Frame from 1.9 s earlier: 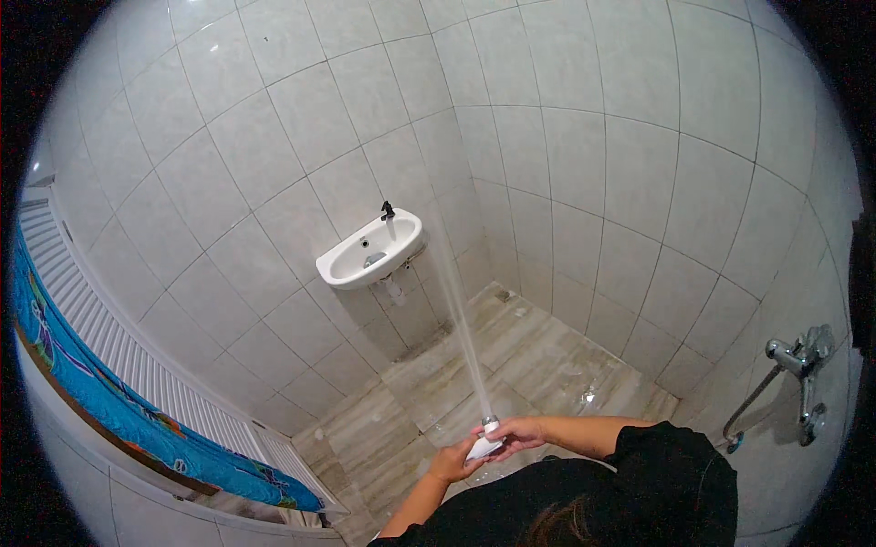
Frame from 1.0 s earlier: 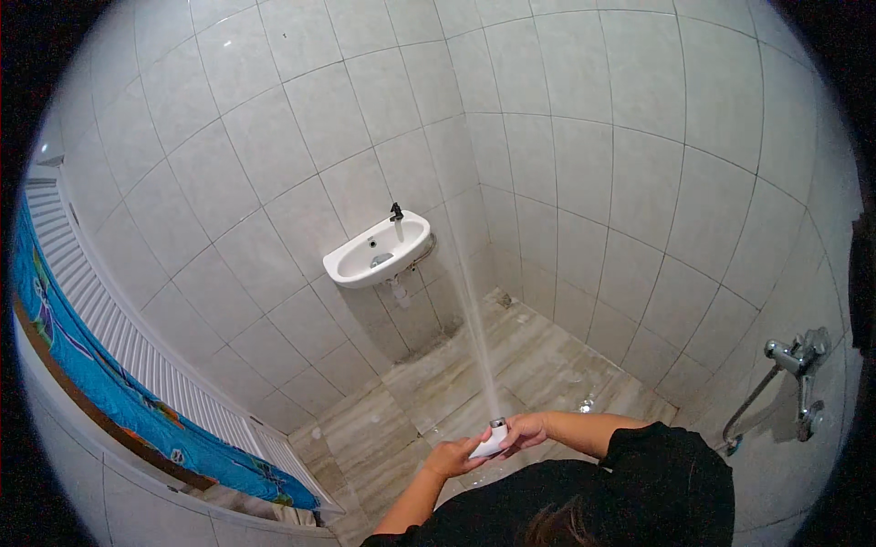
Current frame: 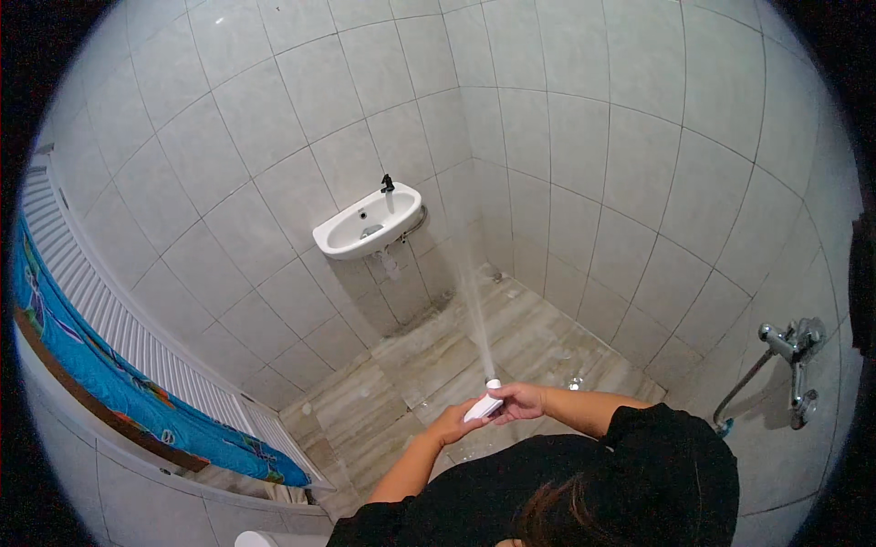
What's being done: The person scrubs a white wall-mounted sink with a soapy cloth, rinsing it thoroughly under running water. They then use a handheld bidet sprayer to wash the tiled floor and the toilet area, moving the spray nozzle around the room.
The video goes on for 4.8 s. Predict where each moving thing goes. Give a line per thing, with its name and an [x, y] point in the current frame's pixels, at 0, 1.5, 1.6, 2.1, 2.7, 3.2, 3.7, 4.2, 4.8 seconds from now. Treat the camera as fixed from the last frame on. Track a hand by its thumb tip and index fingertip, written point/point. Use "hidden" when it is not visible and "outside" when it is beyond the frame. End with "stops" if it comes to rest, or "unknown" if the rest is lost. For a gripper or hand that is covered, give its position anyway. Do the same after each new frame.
white handheld bidet sprayer: [486, 403] [458, 397] [453, 395] [446, 393] [435, 388] [444, 399] [417, 421] [371, 451] [305, 488]
left hand: [488, 422]/[484, 397] [461, 419]/[451, 389] [460, 415]/[446, 386] [451, 414]/[439, 387] [444, 406]/[428, 391] [451, 415]/[444, 405] [425, 428]/[427, 433] [378, 460]/[385, 463] [308, 495]/[321, 492]
right hand: [492, 391]/[480, 400] [461, 398]/[452, 394] [454, 392]/[446, 390] [447, 387]/[441, 387] [431, 382]/[430, 384] [437, 389]/[443, 401] [471, 387]/[474, 394] [486, 372]/[489, 377] [476, 371]/[479, 376]

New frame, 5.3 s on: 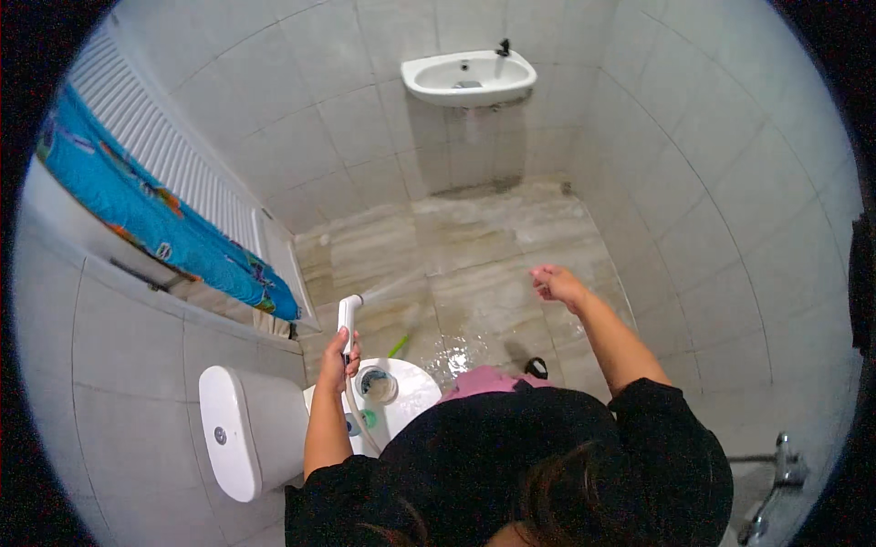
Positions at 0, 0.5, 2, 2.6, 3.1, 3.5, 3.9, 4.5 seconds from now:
white handheld bidet sprayer: [346, 320] [395, 308] [375, 293] [417, 299] [368, 312] [331, 314] [361, 300] [418, 316]
left hand: [342, 329]/[357, 337] [384, 317]/[399, 327] [356, 290]/[381, 310] [402, 300]/[420, 315] [362, 317]/[377, 324] [328, 321]/[343, 324] [362, 312]/[373, 314] [412, 326]/[417, 328]
right hand: [534, 272]/[533, 278] [587, 274]/[582, 277] [675, 359]/[672, 355] [636, 343]/[633, 342] [638, 322]/[634, 319] [632, 295]/[627, 290] [620, 295]/[614, 291] [618, 301]/[612, 297]

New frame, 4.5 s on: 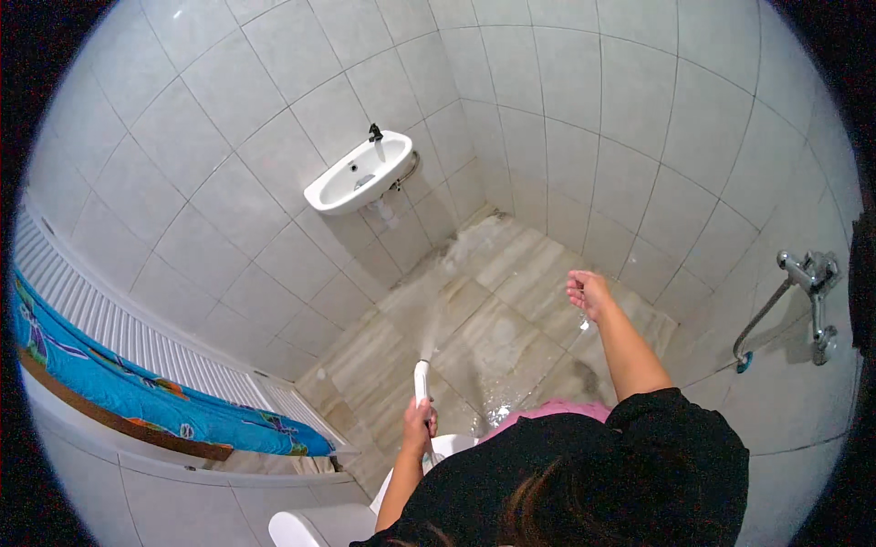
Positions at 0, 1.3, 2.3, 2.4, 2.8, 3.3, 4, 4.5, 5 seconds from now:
white handheld bidet sprayer: [422, 387] [435, 377] [427, 379] [420, 378] [417, 373] [431, 374] [442, 373] [433, 370] [440, 363]
left hand: [421, 397]/[427, 398] [436, 397]/[445, 395] [420, 394]/[441, 391] [414, 393]/[433, 389] [420, 388]/[431, 382] [436, 390]/[442, 384] [438, 389]/[452, 387] [426, 386]/[441, 383] [439, 382]/[447, 377]
right hand: [577, 274]/[571, 274] [566, 279]/[560, 278] [589, 251]/[586, 251] [593, 246]/[589, 246] [580, 227]/[577, 228] [555, 233]/[554, 235] [586, 273]/[581, 273] [590, 282]/[585, 282] [574, 257]/[571, 257]

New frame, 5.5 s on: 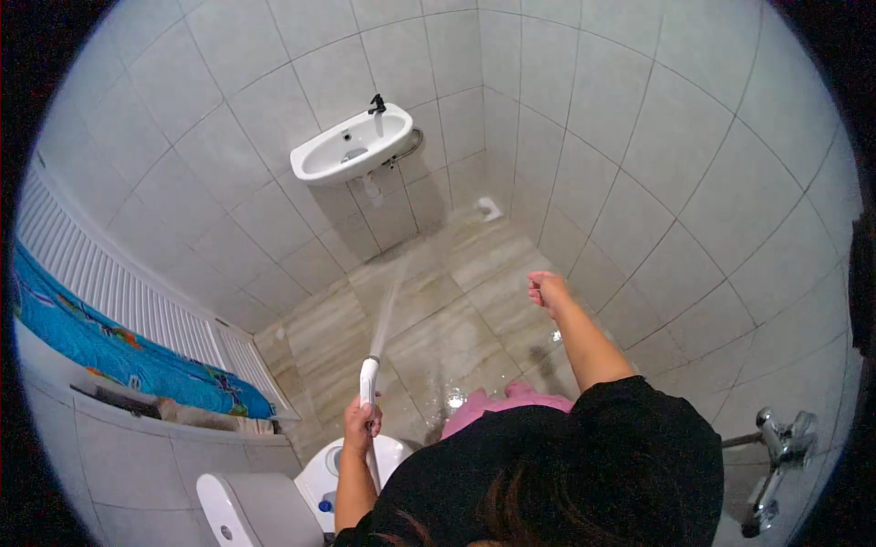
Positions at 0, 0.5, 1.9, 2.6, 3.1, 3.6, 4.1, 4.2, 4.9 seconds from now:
white handheld bidet sprayer: [368, 383] [353, 407] [376, 386] [362, 444] [298, 539] outside outside stops
left hand: [368, 405]/[378, 396] [343, 422]/[367, 419] [385, 406]/[388, 400] [380, 445]/[368, 439] [335, 529]/[317, 546] [429, 540]/[427, 544] [451, 534]/[451, 537] [453, 530]/[453, 532] [425, 532]/[426, 532]
right hand: [533, 276]/[529, 277] [523, 297]/[520, 298] [519, 293]/[513, 292] [377, 435]/[352, 434] [306, 532]/[293, 525] outside outside outside outside

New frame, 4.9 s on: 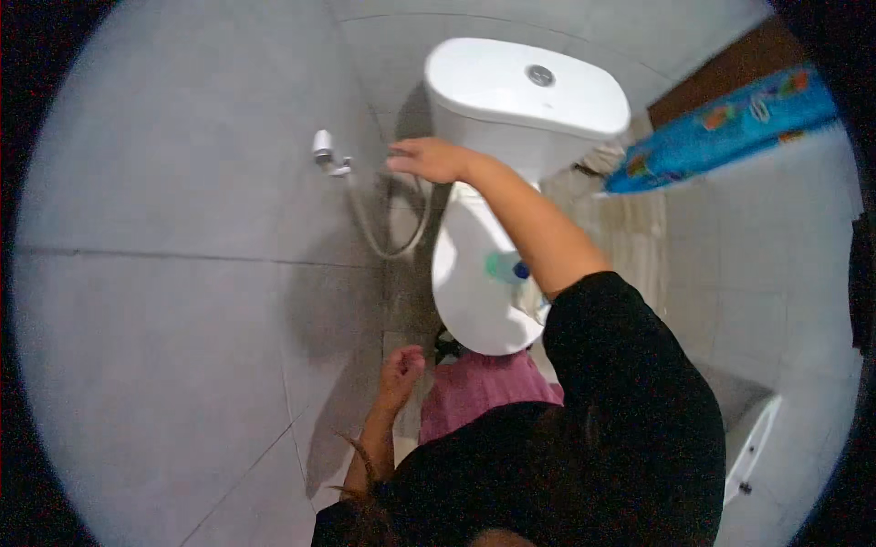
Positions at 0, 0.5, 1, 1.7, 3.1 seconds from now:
blue-capped bottle of green soap: [506, 267] [506, 267] [535, 287] [672, 373] [521, 304]
clear mug with cloth and sponge: [534, 304] [532, 302] [671, 376] [741, 485] hidden
left hand: [422, 362]/[418, 351] [516, 289]/[523, 247] [544, 288]/[548, 269] [679, 370]/[681, 358] [517, 312]/[513, 302]
right hand: [393, 169]/[400, 151] [553, 329]/[556, 325] [672, 393]/[673, 394] [737, 497]/[732, 500] [573, 331]/[572, 327]

